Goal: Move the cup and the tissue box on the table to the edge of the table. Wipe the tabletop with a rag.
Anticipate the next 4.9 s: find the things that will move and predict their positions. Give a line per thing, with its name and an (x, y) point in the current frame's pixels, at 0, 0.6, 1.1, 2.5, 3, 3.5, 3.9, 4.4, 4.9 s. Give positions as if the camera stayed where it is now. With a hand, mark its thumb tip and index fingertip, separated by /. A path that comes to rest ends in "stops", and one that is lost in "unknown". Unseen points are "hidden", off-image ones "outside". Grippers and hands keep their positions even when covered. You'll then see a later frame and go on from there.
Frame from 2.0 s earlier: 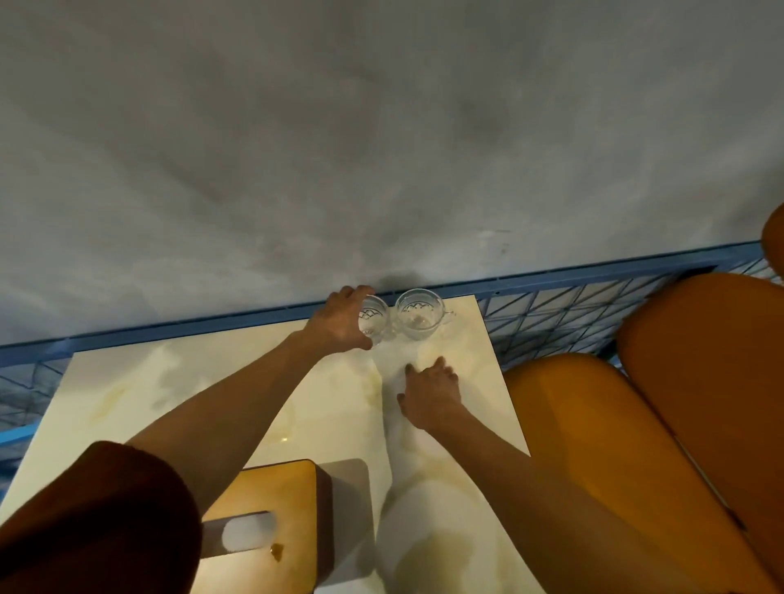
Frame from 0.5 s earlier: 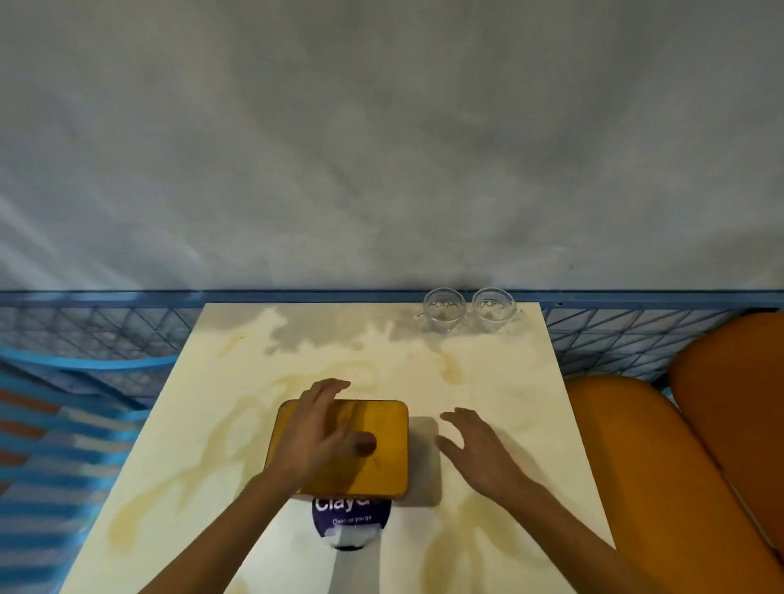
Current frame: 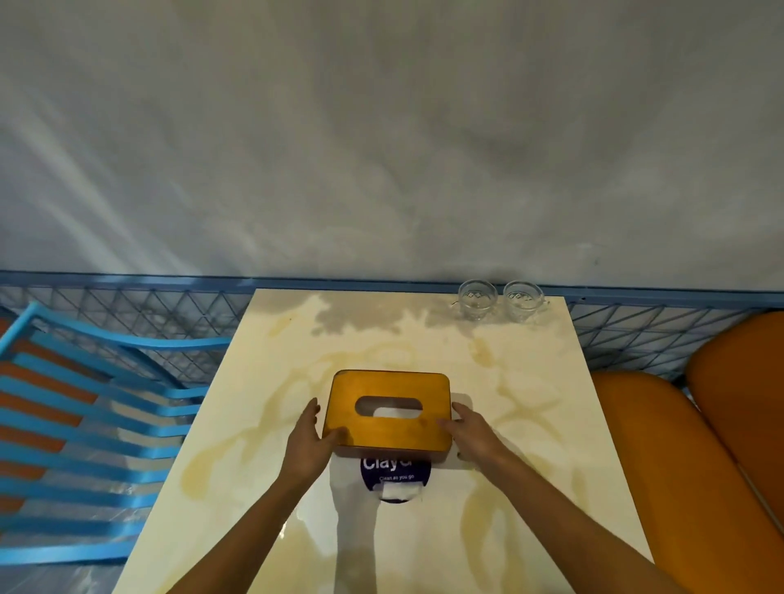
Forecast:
brown tissue box with yellow lid: (388, 414) (387, 377) (388, 307) (394, 296) stops
left hand: (345, 428)/(314, 400) (357, 409)/(338, 376) (349, 309)/(341, 296) (350, 373)/(359, 371) (341, 471)/(352, 476) outside outside outside outside
right hand: (438, 417)/(449, 403) (433, 384)/(430, 371) (422, 309)/(428, 296) (405, 366)/(398, 375) (385, 467)/(378, 475) outside outside outside outside

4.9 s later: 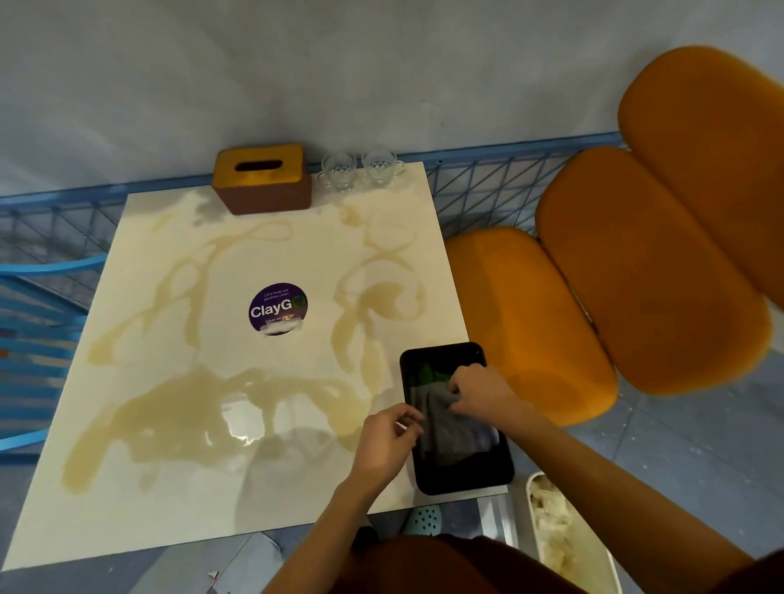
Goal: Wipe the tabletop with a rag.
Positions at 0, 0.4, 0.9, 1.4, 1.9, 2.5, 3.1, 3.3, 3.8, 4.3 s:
gray rag: (453, 421) (438, 421) (351, 460) (177, 523) (101, 518) (75, 502) (83, 506) (83, 480) (76, 453) (77, 475)
left hand: (414, 428)/(424, 424) (409, 425)/(398, 405) (322, 450)/(321, 446) (152, 517)/(146, 500) (10, 519)/(8, 506) (27, 488)/(43, 469) (29, 489)/(50, 480) (22, 489)/(49, 482) (27, 488)/(49, 485) (20, 489)/(46, 485)
right hand: (449, 403)/(460, 402) (429, 402)/(429, 402) (340, 450)/(338, 436) (155, 522)/(168, 511) (90, 560)/(90, 526) (54, 533)/(54, 509) (64, 532)/(46, 515) (59, 496)/(52, 470) (53, 481)/(51, 453) (62, 468)/(69, 447)

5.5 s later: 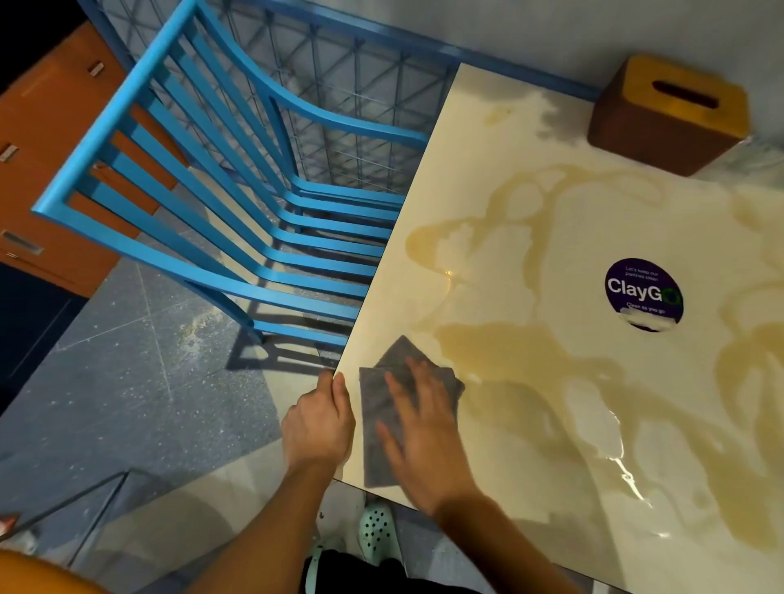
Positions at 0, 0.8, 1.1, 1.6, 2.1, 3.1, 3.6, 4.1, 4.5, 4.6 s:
gray rag: (407, 410) (426, 397) (432, 399) (436, 412) (429, 365) (435, 393) (432, 390) (451, 354) (441, 407) (451, 402)
left hand: (340, 375)/(338, 382) (344, 377)/(341, 385) (343, 377)/(337, 384) (341, 376)/(337, 381) (342, 375)/(338, 382) (369, 301)/(369, 309) (366, 300)/(368, 312) (360, 307)/(361, 315) (367, 305)/(369, 303) (370, 307)/(368, 293)
right hand: (380, 415)/(389, 367) (403, 376)/(404, 366) (412, 413)/(419, 406) (433, 426)/(429, 404) (404, 321)/(410, 291) (391, 385)/(399, 338) (388, 376)/(400, 329) (413, 338)/(419, 295) (390, 411)/(382, 361) (412, 412)/(393, 367)

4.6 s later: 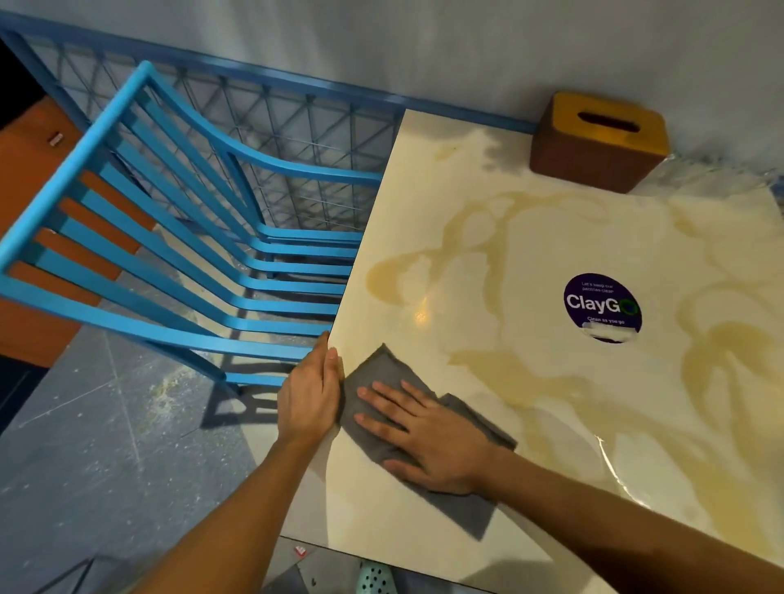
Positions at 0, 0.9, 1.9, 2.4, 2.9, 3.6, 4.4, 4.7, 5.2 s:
gray rag: (423, 438) (427, 370) (439, 338) (434, 325) (422, 324) (432, 300) (447, 292) (447, 278) (449, 259)
left hand: (331, 348)/(330, 334) (350, 321)/(329, 294) (348, 321)/(328, 312) (357, 312)/(332, 300) (350, 299)/(332, 284) (349, 292)/(332, 277) (366, 270)/(360, 241) (375, 253)/(368, 225) (395, 237)/(385, 208)
right hand: (384, 455)/(360, 408) (389, 370)/(380, 326) (398, 323)/(409, 282) (392, 309)/(404, 270) (382, 320)/(381, 276) (396, 281)/(409, 246) (416, 279)/(412, 244) (412, 258)/(425, 227) (415, 245)/(419, 210)

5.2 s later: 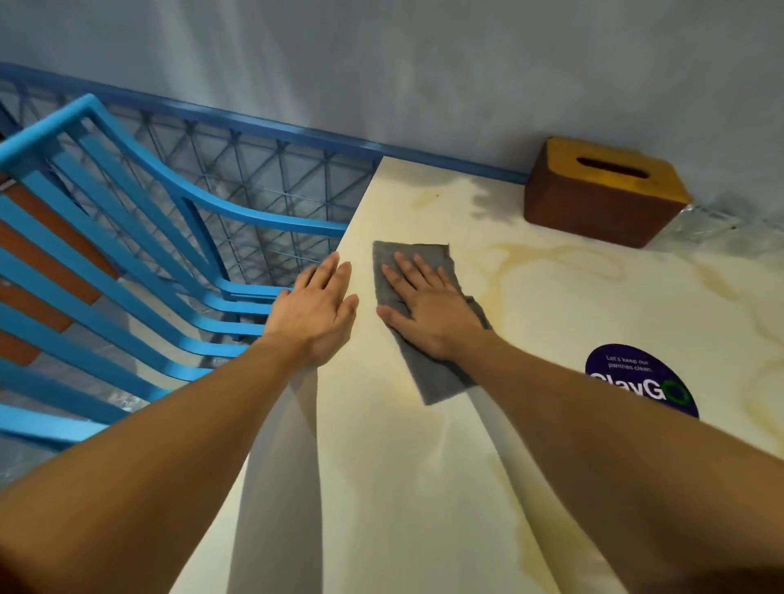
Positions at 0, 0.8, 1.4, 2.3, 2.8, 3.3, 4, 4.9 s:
gray rag: (429, 321) (426, 278) (433, 250) (387, 335) (400, 399) (411, 347) (405, 300) (458, 223)
left hand: (357, 291)/(347, 255) (381, 253)/(362, 223) (375, 235)/(358, 209) (348, 280)/(335, 258) (350, 305)/(343, 284) (351, 300)/(337, 271) (355, 245)/(344, 220) (384, 200)/(370, 176)
right hand: (384, 302)/(391, 259) (382, 257)/(388, 221) (391, 230)/(393, 200) (331, 330)/(353, 272) (341, 392)/(346, 343) (369, 332)/(382, 293) (368, 285)/(382, 252) (431, 199)/(443, 184)

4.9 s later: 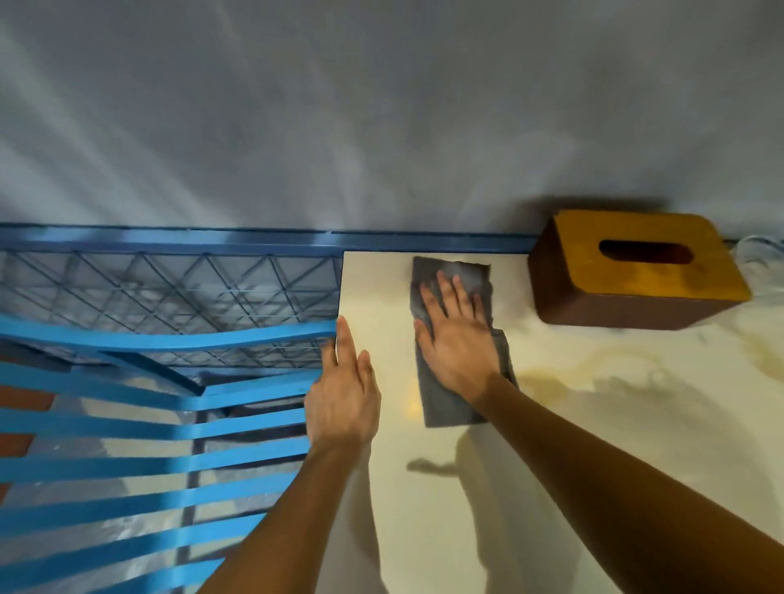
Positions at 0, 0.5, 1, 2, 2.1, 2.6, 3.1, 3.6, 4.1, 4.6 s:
gray rag: (459, 342) (442, 347) (412, 328) (461, 401) (476, 389) (500, 441) (510, 434) (530, 499) (480, 570) (498, 572)
left hand: (363, 351)/(336, 315) (356, 345)/(329, 311) (353, 346)/(327, 312) (352, 347)/(327, 316) (353, 346)/(328, 315) (366, 417)/(332, 378) (374, 450)/(341, 404) (368, 451)/(339, 405) (358, 446)/(333, 404) (337, 589)/(319, 524)
right hand: (420, 319)/(427, 282) (398, 340)/(386, 299) (370, 330)/(353, 287) (420, 390)/(415, 343) (436, 361)/(444, 316) (457, 410)/(470, 364) (474, 404)/(490, 359) (485, 473)/(483, 417) (431, 557)/(422, 489) (439, 538)/(456, 473)

